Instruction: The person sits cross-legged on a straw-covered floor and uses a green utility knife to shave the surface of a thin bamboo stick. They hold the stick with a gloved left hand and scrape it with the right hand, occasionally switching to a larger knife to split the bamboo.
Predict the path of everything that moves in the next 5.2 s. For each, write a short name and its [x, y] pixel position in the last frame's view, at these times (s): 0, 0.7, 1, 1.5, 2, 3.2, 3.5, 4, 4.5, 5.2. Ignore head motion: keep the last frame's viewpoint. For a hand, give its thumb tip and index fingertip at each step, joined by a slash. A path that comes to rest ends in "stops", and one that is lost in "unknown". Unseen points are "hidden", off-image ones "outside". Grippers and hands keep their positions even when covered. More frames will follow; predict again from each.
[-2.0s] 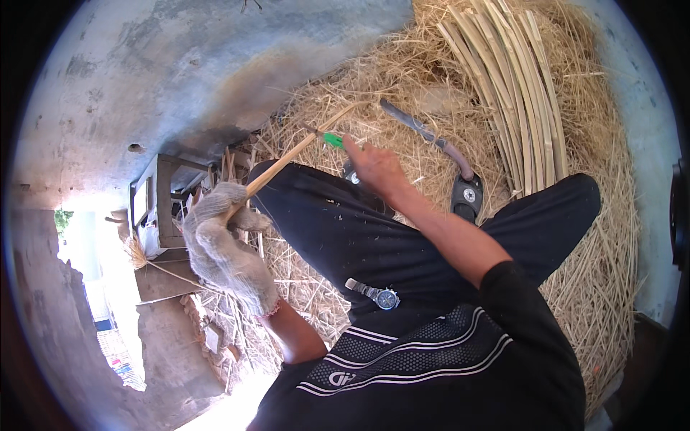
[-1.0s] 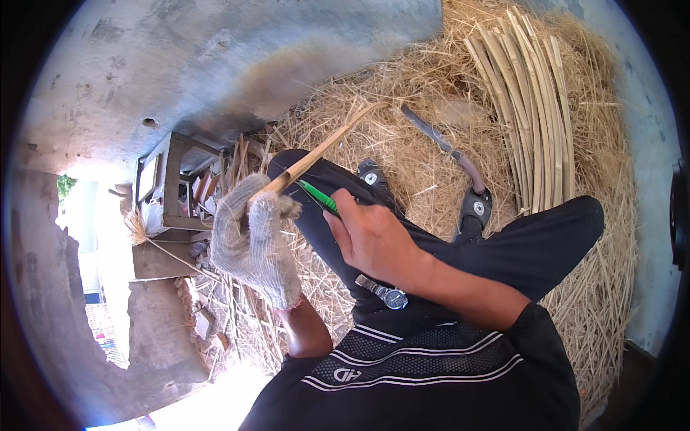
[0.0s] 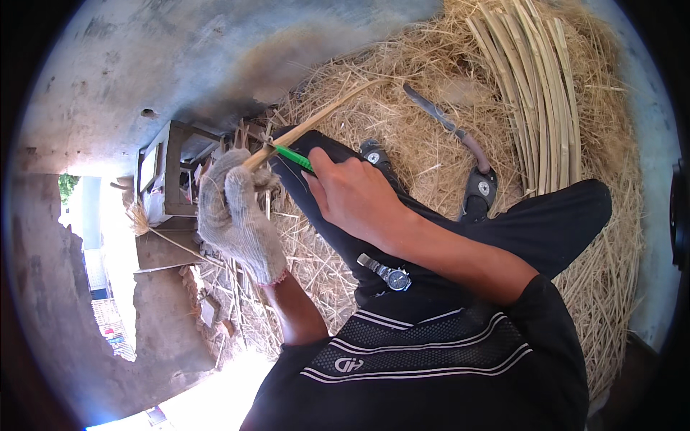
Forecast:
thin bamboo stick: [304, 126] [295, 125] [311, 119] [303, 120] [323, 116] [321, 107] [320, 106] [329, 98] [327, 109] [324, 105]
green utility knife: [294, 157] [393, 133] [343, 138] [300, 147] [328, 152] [314, 157] [322, 146] [358, 124] [329, 162] [367, 128]
left hand: [239, 164]/[236, 153] [232, 157]/[232, 148] [254, 149]/[248, 138] [242, 154]/[240, 142] [280, 160]/[270, 143] [258, 144]/[257, 130] [258, 146]/[259, 132] [254, 150]/[270, 133] [253, 148]/[277, 162] [250, 143]/[274, 151]
right hand: [312, 180]/[328, 172] [394, 153]/[405, 154] [343, 165]/[358, 161] [314, 171]/[332, 168] [330, 174]/[346, 170] [330, 170]/[348, 167] [335, 160]/[351, 158] [353, 143]/[365, 143] [334, 179]/[350, 176] [360, 138]/[372, 138]

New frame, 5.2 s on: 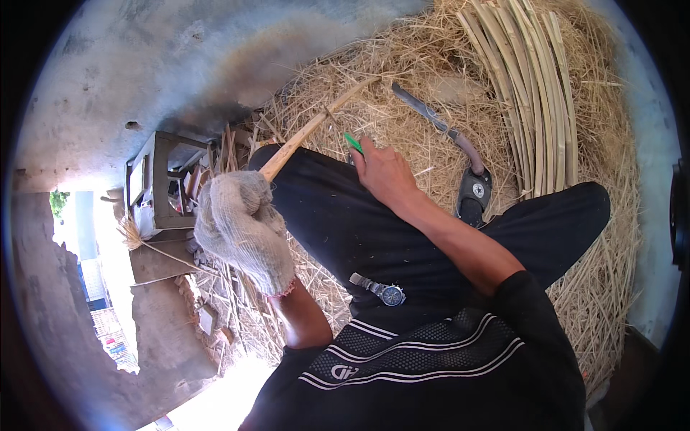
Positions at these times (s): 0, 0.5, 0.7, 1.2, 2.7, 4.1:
thin bamboo stick: [303, 134] [298, 133] [283, 147] [212, 232] [266, 178] [263, 179]
green utility knife: [354, 143] [344, 151] [312, 181] [284, 233] [319, 173] [331, 165]
left hand: [226, 184]/[253, 189] [218, 186]/[261, 189] [170, 256]/[232, 229] [105, 357]/[143, 320] [215, 210]/[222, 205] [225, 237]/[241, 245]
right hand: [347, 155]/[360, 153] [340, 159]/[352, 156] [308, 195]/[317, 183] [283, 247]/[293, 234] [315, 181]/[328, 181] [326, 180]/[333, 177]

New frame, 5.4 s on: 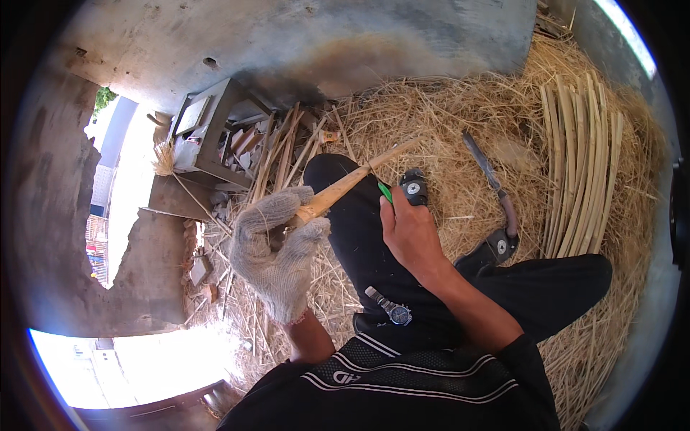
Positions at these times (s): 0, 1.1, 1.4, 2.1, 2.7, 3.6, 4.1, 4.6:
thin bamboo stick: [348, 182] [347, 192] [348, 192] [352, 188] [359, 176] [365, 184] [370, 182] [356, 183]
green utility knife: [385, 191] [383, 198] [395, 190] [399, 181] [368, 200] [382, 195] [389, 179] [356, 197]
left hand: [329, 222]/[286, 197] [341, 220]/[304, 197] [324, 224]/[295, 202] [313, 209]/[295, 196] [313, 198]/[294, 187] [315, 202]/[303, 204] [325, 201]/[299, 197] [310, 196]/[285, 190]
right hand: [375, 210]/[387, 210] [379, 205]/[385, 203] [386, 201]/[393, 202] [394, 185]/[401, 184] [371, 205]/[375, 197] [381, 209]/[390, 210] [387, 192]/[397, 194] [371, 197]/[382, 197]

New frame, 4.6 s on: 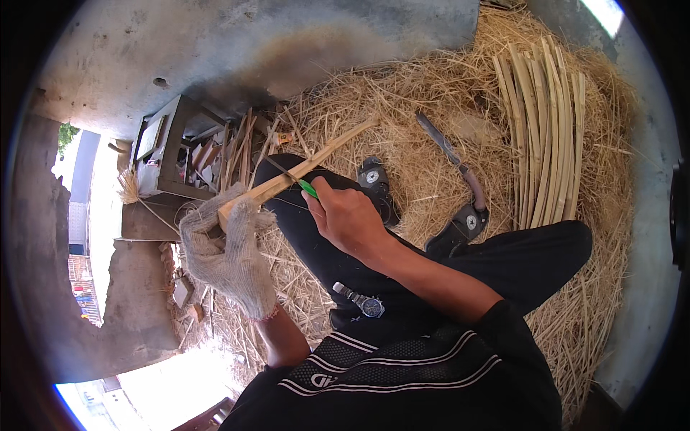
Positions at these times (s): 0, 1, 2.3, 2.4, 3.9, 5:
thin bamboo stick: [293, 173] [312, 170] [325, 154] [327, 152] [326, 159] [320, 159]
green utility knife: [307, 187] [349, 167] [365, 151] [364, 149] [348, 166] [326, 186]
left hand: [249, 194]/[225, 192] [264, 203]/[246, 193] [283, 186]/[277, 170] [281, 182]/[275, 168] [236, 197]/[261, 204] [257, 194]/[268, 201]
right hand: [322, 186]/[334, 184] [348, 177]/[355, 175] [366, 163]/[375, 159] [364, 161]/[373, 158] [347, 173]/[356, 173] [318, 192]/[332, 194]

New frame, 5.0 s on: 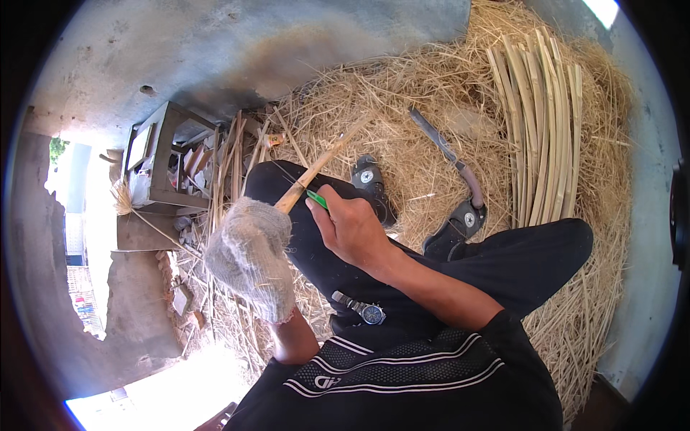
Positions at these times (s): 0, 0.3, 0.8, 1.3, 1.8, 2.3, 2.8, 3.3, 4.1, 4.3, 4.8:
thin bamboo stick: [308, 176] [296, 178] [260, 217] [350, 216] [378, 255] [326, 263] [342, 242] [366, 191] [346, 217] [346, 232] [331, 238]
green utility knife: [317, 198] [324, 182] [335, 199] [365, 213] [406, 180] [378, 225] [356, 236] [377, 210] [378, 198] [377, 208] [380, 195]
left hand: [244, 218]/[257, 222] [229, 223]/[267, 237] [122, 425]/[179, 389] [265, 229]/[211, 231] [173, 284]/[256, 272] [235, 278]/[218, 233] [208, 288]/[249, 269] [277, 229]/[305, 237] [238, 270]/[247, 248] [284, 282]/[300, 278] [256, 264]/[282, 240]
right hand: [309, 206]/[324, 206] [325, 189]/[337, 189] [321, 213]/[336, 205] [360, 221]/[371, 213] [401, 184]/[410, 183] [371, 247]/[379, 239] [347, 252]/[365, 253] [371, 225]/[386, 225] [375, 216]/[384, 217] [374, 218]/[382, 219] [374, 203]/[386, 203]

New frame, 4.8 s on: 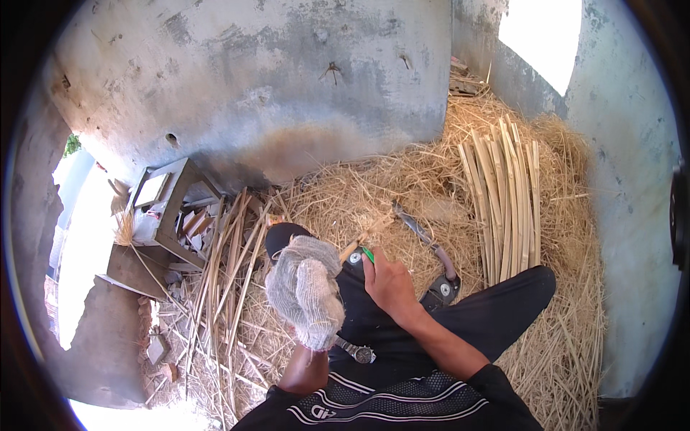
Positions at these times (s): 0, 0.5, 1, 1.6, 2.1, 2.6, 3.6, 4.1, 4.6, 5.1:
thin bamboo stick: [349, 250] [342, 257] [336, 255] [345, 254] [342, 251] [338, 249] [334, 247] [326, 253] [328, 251] [347, 250]
green utility knife: [369, 254] [353, 264] [377, 246] [351, 268] [366, 253] [353, 257] [334, 265] [332, 262] [320, 258] [340, 259]
left hand: [303, 262]/[317, 254] [286, 281]/[288, 270] [304, 287]/[270, 265] [309, 299]/[283, 269] [304, 287]/[282, 258] [293, 283]/[276, 258] [269, 264]/[259, 267] [266, 262]/[257, 267] [265, 255]/[257, 262] [292, 256]/[278, 254]
right hand: [365, 260]/[373, 261] [348, 271]/[356, 270] [371, 252]/[378, 253] [348, 279]/[357, 280] [363, 259]/[370, 258] [354, 258]/[361, 258] [336, 272]/[344, 273] [334, 270]/[344, 272] [326, 264]/[336, 261] [341, 264]/[348, 258]

